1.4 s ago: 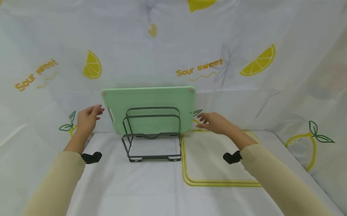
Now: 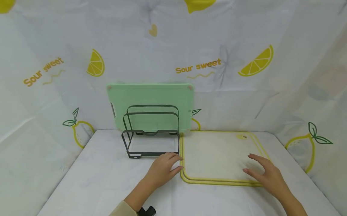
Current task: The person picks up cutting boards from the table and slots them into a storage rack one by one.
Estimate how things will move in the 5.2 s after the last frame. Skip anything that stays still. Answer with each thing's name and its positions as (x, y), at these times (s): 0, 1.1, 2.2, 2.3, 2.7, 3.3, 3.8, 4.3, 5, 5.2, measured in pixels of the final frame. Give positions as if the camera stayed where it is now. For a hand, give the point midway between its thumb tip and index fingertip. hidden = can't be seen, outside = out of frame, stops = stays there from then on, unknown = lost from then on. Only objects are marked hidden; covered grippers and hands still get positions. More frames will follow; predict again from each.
left hand: (187, 164) (206, 177) (206, 179) (207, 178) (207, 177) (207, 174) stops
right hand: (251, 164) (257, 175) (257, 176) (258, 176) (259, 176) (263, 174) (262, 174) (265, 174) (267, 172) (269, 173)

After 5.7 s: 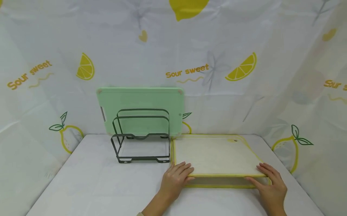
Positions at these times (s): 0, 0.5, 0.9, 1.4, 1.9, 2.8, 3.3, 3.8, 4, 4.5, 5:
white cutting board with yellow rim: (215, 155) (215, 154) (216, 154) (217, 153) (218, 149) (217, 145) (218, 143) stops
left hand: (198, 174) (198, 173) (198, 173) (197, 170) (197, 164) (197, 156) (195, 151) (189, 143) (186, 143) (187, 145) (189, 146)
right hand: (257, 172) (262, 168) (261, 171) (263, 167) (265, 156) (272, 151) (271, 148) stops

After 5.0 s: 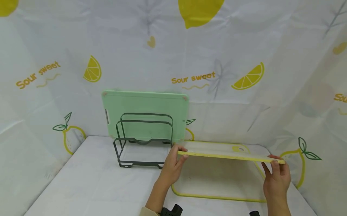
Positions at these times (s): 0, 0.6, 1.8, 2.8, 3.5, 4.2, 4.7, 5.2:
white cutting board with yellow rim: (224, 151) (226, 151) (229, 154) (230, 155) (230, 156) stops
right hand: (278, 158) (278, 157) (285, 157) (281, 157) stops

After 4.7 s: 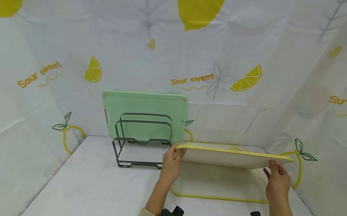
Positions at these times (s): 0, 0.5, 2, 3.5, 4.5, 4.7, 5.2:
left hand: (190, 148) (190, 148) (188, 148) (183, 153) (181, 152) stops

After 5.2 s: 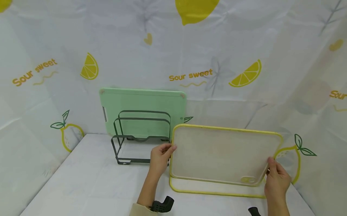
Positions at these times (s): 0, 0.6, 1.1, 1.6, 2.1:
white cutting board with yellow rim: (222, 155) (220, 155) (208, 156) (192, 151) hidden
left hand: (180, 147) (176, 145) (160, 146) (143, 142) unknown
right hand: (273, 157) (274, 155) (261, 155) (245, 149) unknown

